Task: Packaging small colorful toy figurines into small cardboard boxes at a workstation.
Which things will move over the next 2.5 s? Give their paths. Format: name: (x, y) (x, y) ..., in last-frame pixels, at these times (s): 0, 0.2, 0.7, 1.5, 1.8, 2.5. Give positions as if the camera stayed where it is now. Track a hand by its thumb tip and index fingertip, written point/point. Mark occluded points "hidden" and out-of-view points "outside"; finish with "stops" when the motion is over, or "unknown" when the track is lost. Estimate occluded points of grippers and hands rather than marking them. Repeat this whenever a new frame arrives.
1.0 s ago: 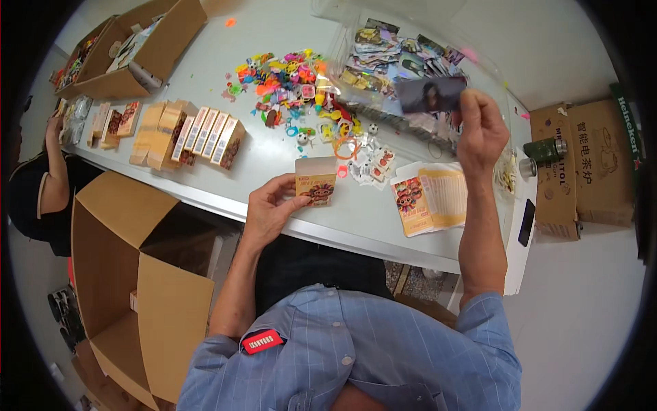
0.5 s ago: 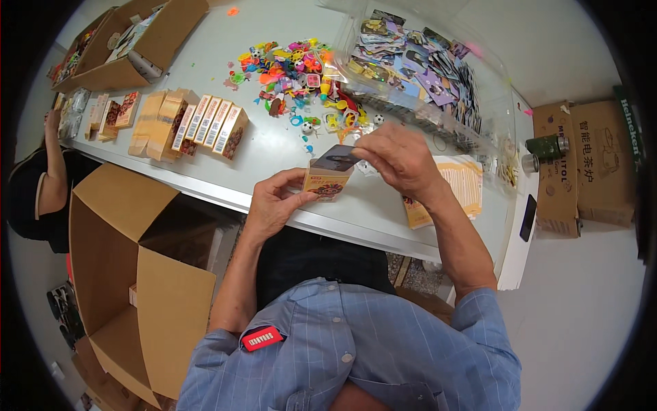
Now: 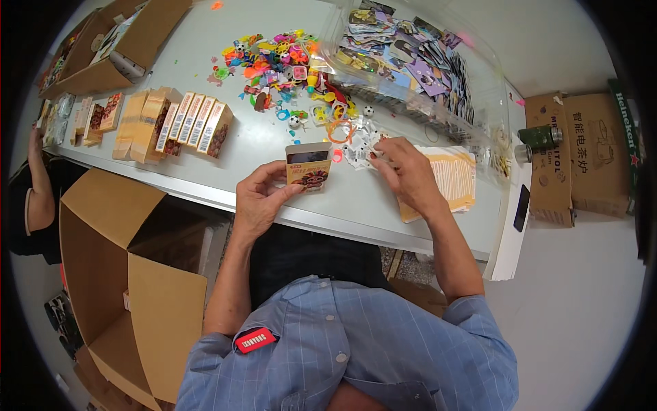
small cartoon sticker: (375, 154) (379, 151) (392, 145) hidden hidden hidden
right hand: (378, 161)/(379, 147) (378, 161)/(378, 148) (402, 148)/(396, 144) (354, 158)/(353, 141) (362, 170)/(367, 154) (370, 172)/(371, 166)

